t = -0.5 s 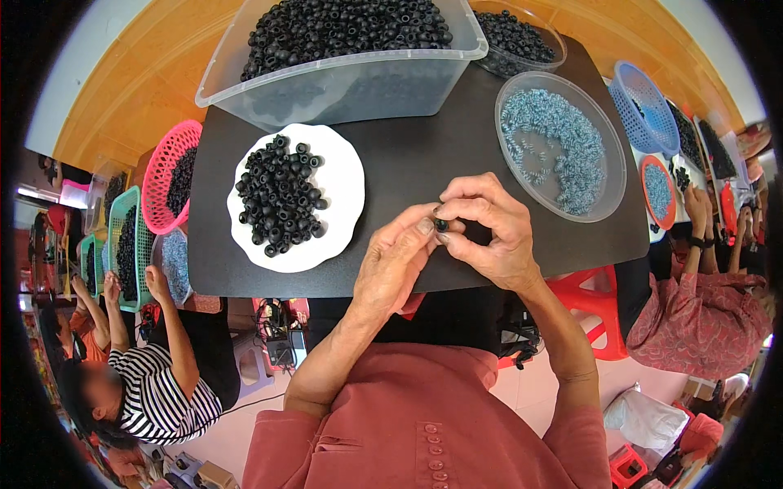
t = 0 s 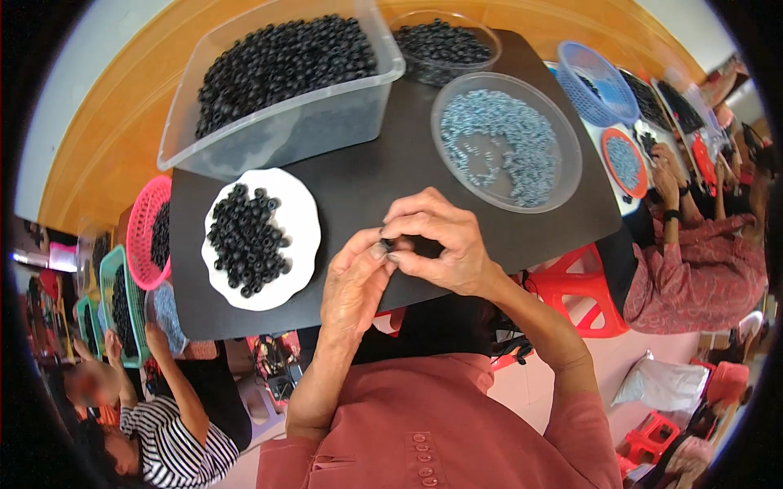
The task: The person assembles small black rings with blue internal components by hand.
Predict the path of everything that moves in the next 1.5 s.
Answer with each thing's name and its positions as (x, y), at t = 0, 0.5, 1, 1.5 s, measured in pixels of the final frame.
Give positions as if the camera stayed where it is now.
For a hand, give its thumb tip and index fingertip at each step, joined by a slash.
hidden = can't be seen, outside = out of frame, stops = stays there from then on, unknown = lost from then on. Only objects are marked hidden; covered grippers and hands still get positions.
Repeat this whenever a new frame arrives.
small blue component: hidden hidden (454, 170) (395, 235)
right hand: (401, 254)/(393, 235) (487, 152)/(480, 138) (457, 180)/(452, 164) (407, 235)/(395, 225)

